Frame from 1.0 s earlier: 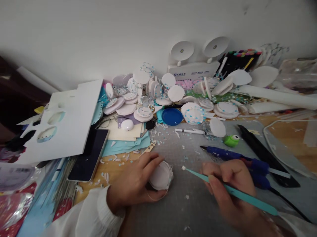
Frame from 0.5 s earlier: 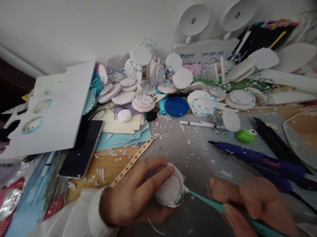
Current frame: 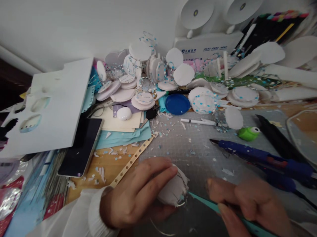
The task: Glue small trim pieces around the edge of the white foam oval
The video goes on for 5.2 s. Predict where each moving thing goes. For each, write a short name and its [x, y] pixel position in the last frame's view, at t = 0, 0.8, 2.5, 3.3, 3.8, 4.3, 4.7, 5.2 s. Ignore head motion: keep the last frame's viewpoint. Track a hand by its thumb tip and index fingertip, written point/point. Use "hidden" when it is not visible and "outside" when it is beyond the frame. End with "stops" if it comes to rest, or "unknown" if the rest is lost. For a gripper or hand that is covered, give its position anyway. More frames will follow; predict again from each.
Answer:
white foam oval with wire trim: [173, 187] [172, 187] [173, 200] [172, 202] [173, 203] [167, 196] [165, 193] [165, 193]
teal tweezers: [233, 216] [225, 217] [244, 220] [245, 221] [245, 222] [270, 190] [208, 160] [198, 159]
tiny white paper flower: [187, 192] [186, 193] [190, 203] [188, 206] [188, 207] hidden hidden hidden
left hand: [174, 207]/[174, 170] [174, 204]/[175, 170] [175, 230]/[173, 177] [176, 230]/[173, 178] [175, 232]/[174, 178] [163, 205]/[183, 167] [144, 225]/[163, 183] [142, 217]/[153, 190]
right hand: [218, 193]/[243, 219] [209, 203]/[238, 229] [226, 201]/[238, 213] [225, 202]/[237, 215] [231, 207]/[243, 218] [234, 172]/[238, 174] [192, 157]/[189, 162] [185, 156]/[183, 162]

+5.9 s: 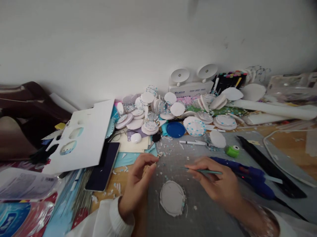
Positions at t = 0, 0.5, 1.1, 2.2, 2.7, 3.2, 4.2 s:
teal tweezers: [204, 171] [206, 186] [207, 184] [167, 188] [157, 201] [158, 203] [174, 194]
blue hot glue gun: [245, 172] [245, 172] [245, 172] [245, 172] [245, 172] [240, 171] [217, 172]
tiny blue paper flower: [185, 169] [172, 185] [174, 185] [160, 172] [155, 163] [161, 165] [176, 185]
left hand: [155, 165]/[158, 164] [171, 188]/[175, 189] [171, 189]/[177, 190] [164, 182]/[164, 199] [157, 176]/[157, 192] [162, 179]/[160, 195] [172, 201]/[164, 204]
right hand: [189, 170]/[189, 173] [194, 188]/[195, 189] [195, 184]/[198, 188] [174, 212]/[166, 209] unknown

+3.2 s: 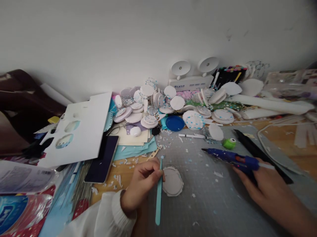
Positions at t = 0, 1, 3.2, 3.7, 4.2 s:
teal tweezers: [159, 192] [174, 184] [167, 201] [168, 181] [219, 159]
blue hot glue gun: [237, 161] [219, 163] [236, 154] stops
tiny blue paper flower: [162, 157] [176, 175] [164, 162] [176, 161] [188, 159]
left hand: [163, 170]/[161, 185] [172, 189]/[165, 193] [169, 175]/[166, 191] [168, 170]/[165, 191] [178, 211]/[178, 164]
right hand: [237, 167]/[241, 171] [212, 166]/[210, 161] unknown

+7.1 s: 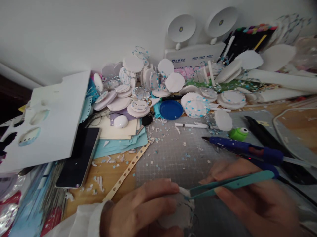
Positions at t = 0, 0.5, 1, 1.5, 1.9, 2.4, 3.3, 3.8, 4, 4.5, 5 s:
white foam oval with wire trim: [177, 211] [178, 213] [178, 213] [176, 210] [175, 210] [164, 192] [166, 191] [166, 192] [166, 193] [166, 190] [167, 207]
teal tweezers: [233, 184] [224, 180] [218, 179] [219, 177] [240, 181] [273, 190] [223, 167] [231, 167] [238, 166] [233, 168] [219, 193]
left hand: outside/[179, 217] outside/[179, 236] outside/[177, 232] outside/[176, 226] outside/[168, 208] [165, 213]/[172, 166] [163, 206]/[169, 174] [162, 213]/[171, 170] [163, 234]/[174, 172] [169, 230]/[175, 172] [145, 197]/[160, 178]
right hand: [214, 183]/[214, 185] [211, 182]/[214, 183] [207, 180]/[210, 180] [205, 179]/[212, 182] [215, 180]/[217, 177] [233, 170]/[239, 174] [207, 162]/[203, 163] [210, 162]/[208, 161] [215, 164]/[223, 161] [211, 164]/[216, 166] [208, 190]/[210, 197]

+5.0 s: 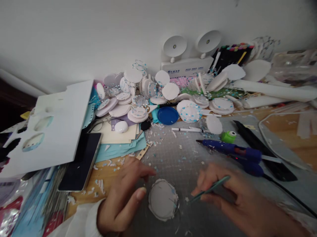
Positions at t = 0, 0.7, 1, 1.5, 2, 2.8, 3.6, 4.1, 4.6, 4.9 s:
teal tweezers: [210, 189] [209, 191] [221, 178] [195, 180] [193, 174] [193, 174] [154, 194] [145, 221] [147, 221] [147, 219]
blue hot glue gun: [236, 151] [236, 151] [236, 151] [236, 151] [236, 151] [236, 151] [236, 151] [236, 151] [236, 150] [226, 143]
tiny white paper flower: [187, 199] [185, 195] [184, 179] [155, 187] [161, 190] [162, 188] [147, 175] [149, 175] [152, 175] [153, 175]
left hand: [145, 192]/[158, 177] [152, 182]/[160, 189] [155, 181]/[161, 186] [163, 192]/[166, 189] [158, 192]/[168, 194] [161, 189]/[168, 196] [157, 194]/[161, 213] [156, 190]/[151, 211] stops
right hand: [201, 187]/[202, 193] [201, 190]/[201, 195] [209, 179]/[212, 182] [186, 181]/[193, 184] [188, 171]/[192, 172] [184, 176]/[191, 179] unknown

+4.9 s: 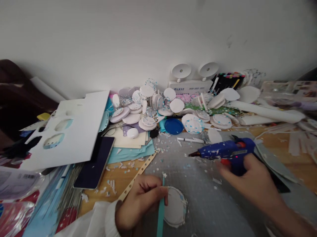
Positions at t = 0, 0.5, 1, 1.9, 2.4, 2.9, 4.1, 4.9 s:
white foam oval with wire trim: [174, 207] [174, 207] [174, 207] [174, 207] [174, 207] [174, 207] [181, 195] [185, 199]
teal tweezers: [161, 212] [166, 210] [168, 211] [168, 212] [166, 214] [167, 216] [226, 171] [227, 184]
blue hot glue gun: [227, 151] [214, 168] [214, 171] [220, 168] [235, 160] stops
tiny white paper flower: [164, 175] [171, 181] [173, 185] [173, 184] [168, 179] [163, 174] [192, 177] [190, 186]
left hand: [170, 187]/[165, 208] [176, 192]/[169, 220] [177, 194]/[169, 223] [177, 195]/[170, 223] [173, 190]/[169, 214] [169, 183]/[169, 206] [178, 216]/[182, 184] [182, 220]/[181, 195]
right hand: [219, 160]/[227, 164] [208, 175]/[213, 182] [207, 176]/[208, 173] [211, 169]/[216, 165] [232, 167]/[240, 165] unknown

